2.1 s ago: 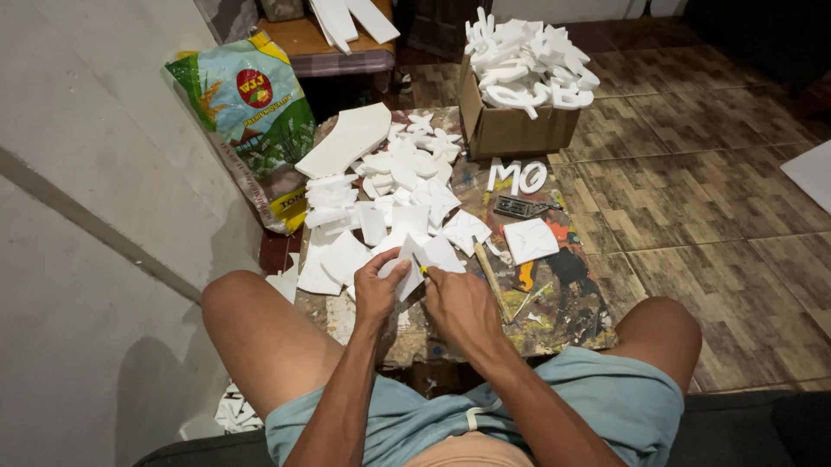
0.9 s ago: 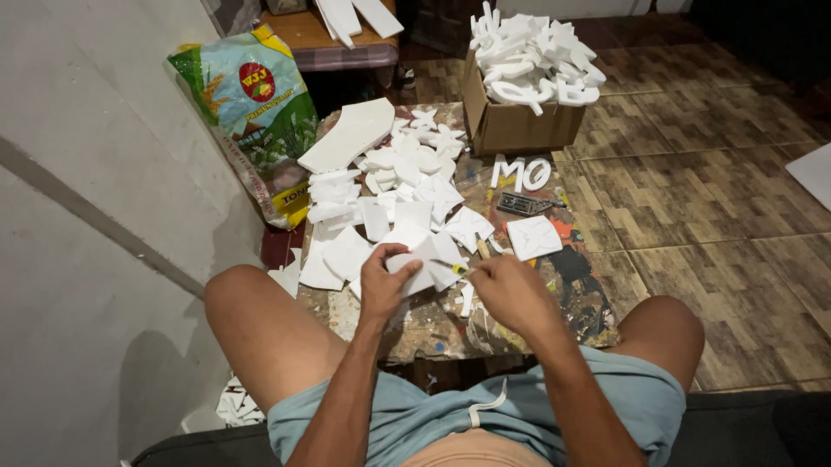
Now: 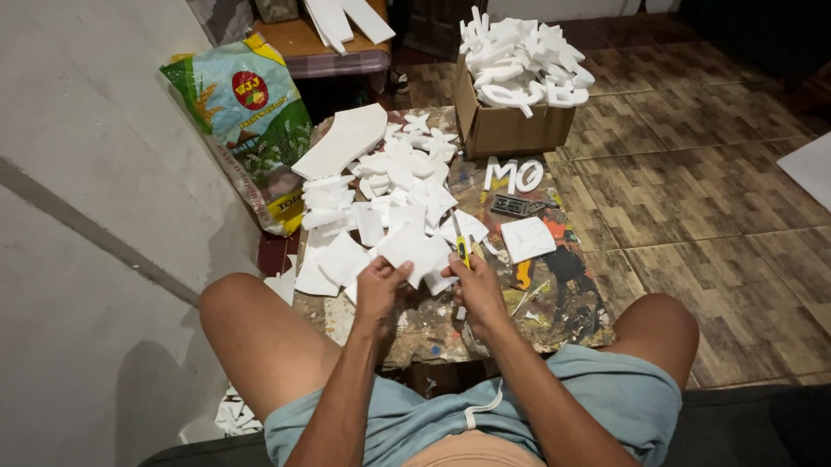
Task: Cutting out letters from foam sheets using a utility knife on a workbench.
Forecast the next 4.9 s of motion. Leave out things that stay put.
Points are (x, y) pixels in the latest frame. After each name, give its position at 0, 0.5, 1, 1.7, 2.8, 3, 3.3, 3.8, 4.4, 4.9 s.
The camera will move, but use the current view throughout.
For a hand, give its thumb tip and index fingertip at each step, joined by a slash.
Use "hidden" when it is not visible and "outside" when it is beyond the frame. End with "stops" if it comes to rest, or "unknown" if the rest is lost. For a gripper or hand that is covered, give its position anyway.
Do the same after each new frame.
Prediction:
yellow utility knife: (462, 250) (430, 279) stops
notched white foam piece: (412, 254) (395, 248) stops
left hand: (413, 261)/(402, 254) (394, 256)/(386, 255) (396, 256)/(387, 254) (396, 258)/(387, 252) (396, 258)/(385, 253) (398, 257)/(387, 250) (395, 257)/(386, 251) (396, 256)/(387, 250) (401, 259)/(392, 251) (403, 261)/(395, 254)
right hand: (453, 254)/(449, 265) (439, 306)/(435, 281) (437, 307)/(432, 287) (435, 310)/(432, 287) (436, 308)/(431, 285) (434, 309)/(431, 287) (432, 310)/(430, 286) (431, 309)/(433, 287) (435, 303)/(438, 295) (431, 303)/(438, 300)

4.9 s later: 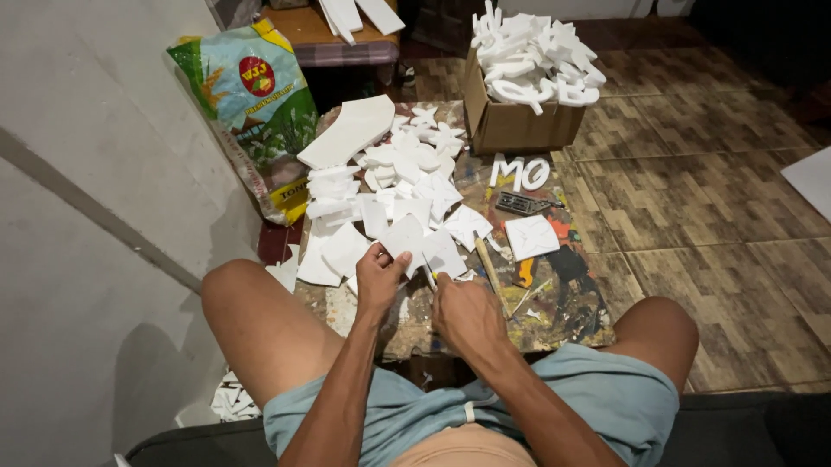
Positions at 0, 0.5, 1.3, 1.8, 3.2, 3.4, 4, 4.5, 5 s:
yellow utility knife: (434, 276) (435, 272) (435, 279) (464, 244) (431, 259) (430, 260) (430, 259) (451, 237) (454, 241)
left hand: (408, 253)/(399, 247) (414, 254)/(404, 246) (406, 254)/(396, 247) (415, 252)/(400, 243) (408, 247)/(397, 247) (409, 247)/(398, 246) (410, 249)/(399, 247) (413, 249)/(399, 246) (425, 256)/(414, 229)
right hand: (435, 297)/(442, 294) (438, 290)/(444, 292) (442, 299)/(446, 288) (447, 245)/(468, 235) (436, 263)/(428, 256) (439, 264)/(430, 256) (440, 266)/(430, 260) (455, 253)/(460, 238) (446, 250)/(461, 236)

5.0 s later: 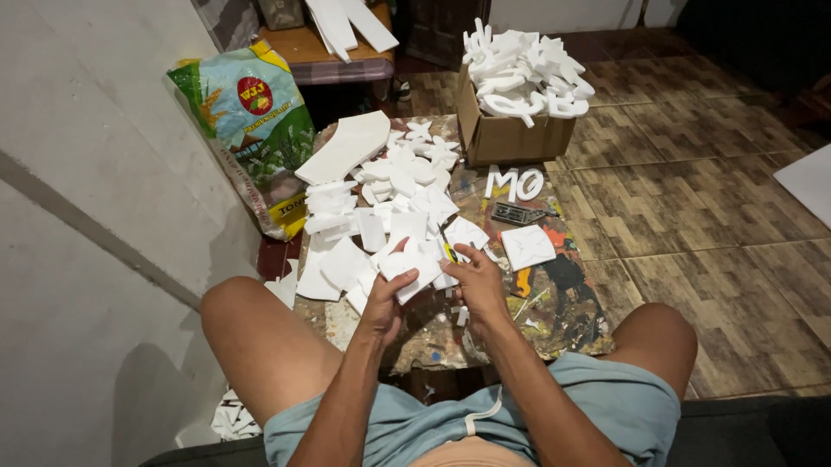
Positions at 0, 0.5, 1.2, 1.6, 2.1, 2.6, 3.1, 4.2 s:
yellow utility knife: (449, 252) (456, 249) (456, 253) (424, 264) (422, 267) (421, 270) (419, 270) (426, 266)
left hand: (420, 268)/(410, 242) (427, 270)/(414, 258) (402, 265)/(400, 261) (404, 263)/(403, 257) (404, 263)/(403, 257) (405, 263)/(403, 258) (403, 261)/(401, 257) (411, 268)/(411, 259)
right hand: (441, 261)/(456, 247) (444, 258)/(462, 239) (458, 273)/(457, 254) (428, 291)/(424, 265) (429, 288)/(425, 264) (425, 298)/(423, 278) (423, 300)/(423, 283) (425, 286)/(423, 285)

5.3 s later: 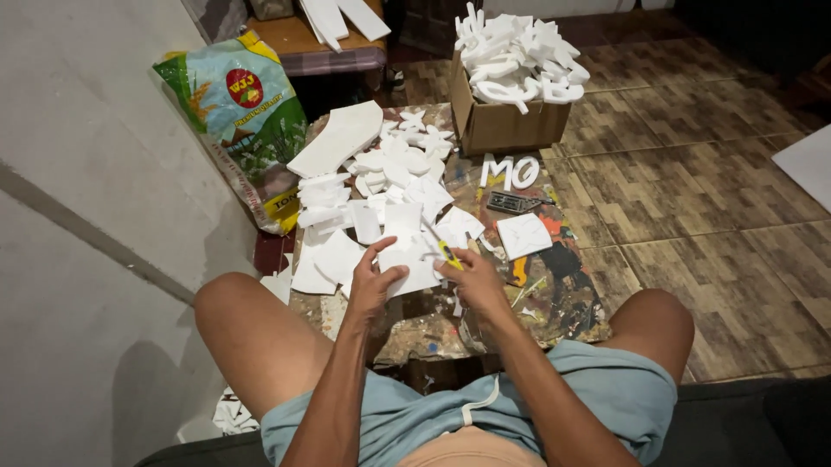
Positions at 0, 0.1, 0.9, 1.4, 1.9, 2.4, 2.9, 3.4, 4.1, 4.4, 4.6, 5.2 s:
yellow utility knife: (449, 254) (443, 255) (432, 270) (426, 272) (427, 275) (427, 275) (436, 272) (427, 257) (406, 255) stops
notched white foam piece: (409, 266) (410, 263) (390, 252) (389, 252) (389, 252) (390, 253) (387, 251) (388, 251) (385, 253) stops
left hand: (400, 267)/(387, 240) (401, 267)/(384, 242) (392, 251)/(386, 244) (392, 253)/(386, 246) (392, 252)/(385, 246) (392, 253)/(386, 247) (393, 254)/(381, 246) (394, 250)/(382, 253) (397, 247)/(382, 257) stops
right hand: (440, 264)/(446, 257) (426, 268)/(432, 260) (447, 300)/(435, 272) (444, 301)/(432, 274) (441, 304)/(430, 280) (444, 304)/(431, 278) (445, 297)/(438, 278) (429, 281)/(425, 268) (412, 277)/(412, 259) (412, 279)/(411, 258) (408, 278)/(409, 257) (404, 275)/(405, 260)

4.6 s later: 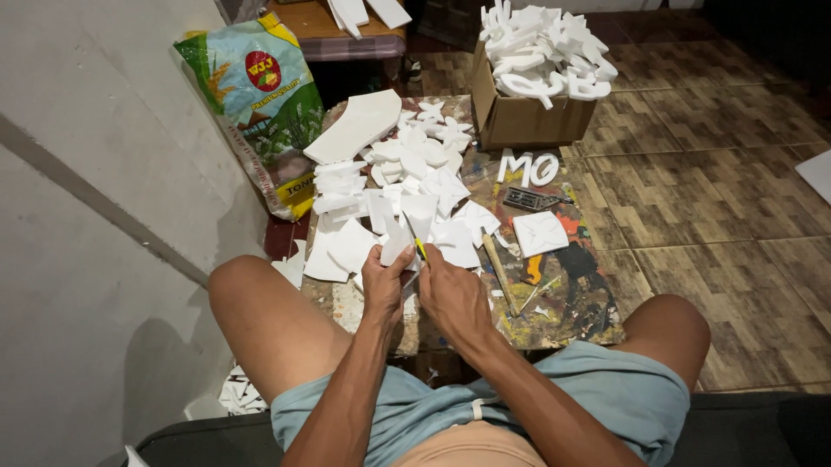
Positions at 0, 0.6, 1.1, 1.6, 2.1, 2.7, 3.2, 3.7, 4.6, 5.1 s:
yellow utility knife: (419, 246) (419, 245) (429, 250) (431, 244) (475, 227) (454, 270) (447, 269) stops
left hand: (415, 241)/(397, 251) (420, 243)/(400, 251) (413, 245)/(396, 252) (419, 246)/(400, 253) (409, 245)/(392, 237) (397, 248)/(380, 227) stops
right hand: (425, 271)/(426, 249) (421, 267)/(422, 252) (430, 270)/(430, 276) (441, 257)/(442, 270) (482, 248)/(473, 234) (472, 299)/(458, 269) (464, 300)/(449, 272) (463, 304)/(451, 272) (470, 310)/(456, 276) (465, 312)/(453, 279)

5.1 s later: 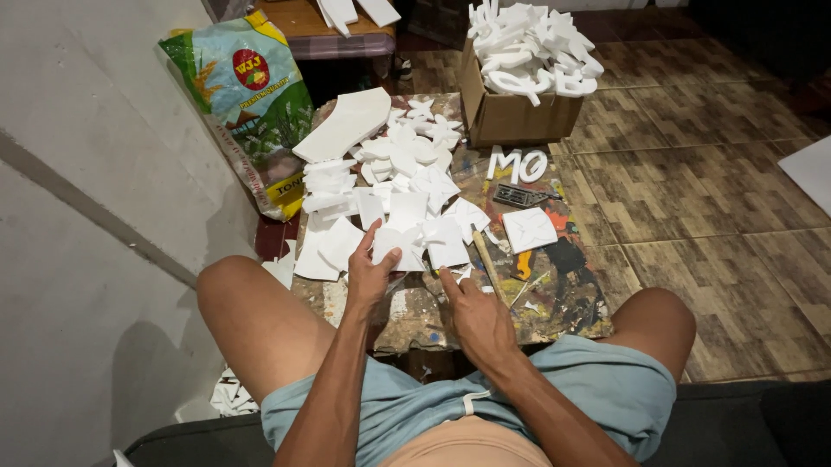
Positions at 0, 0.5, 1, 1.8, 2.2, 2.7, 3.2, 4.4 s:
left hand: (390, 248)/(370, 220) (393, 248)/(374, 219) (399, 248)/(380, 218) (403, 252)/(386, 219) (405, 254)/(389, 217) (401, 252)/(384, 217) (411, 262)/(380, 218) (406, 256)/(377, 217)

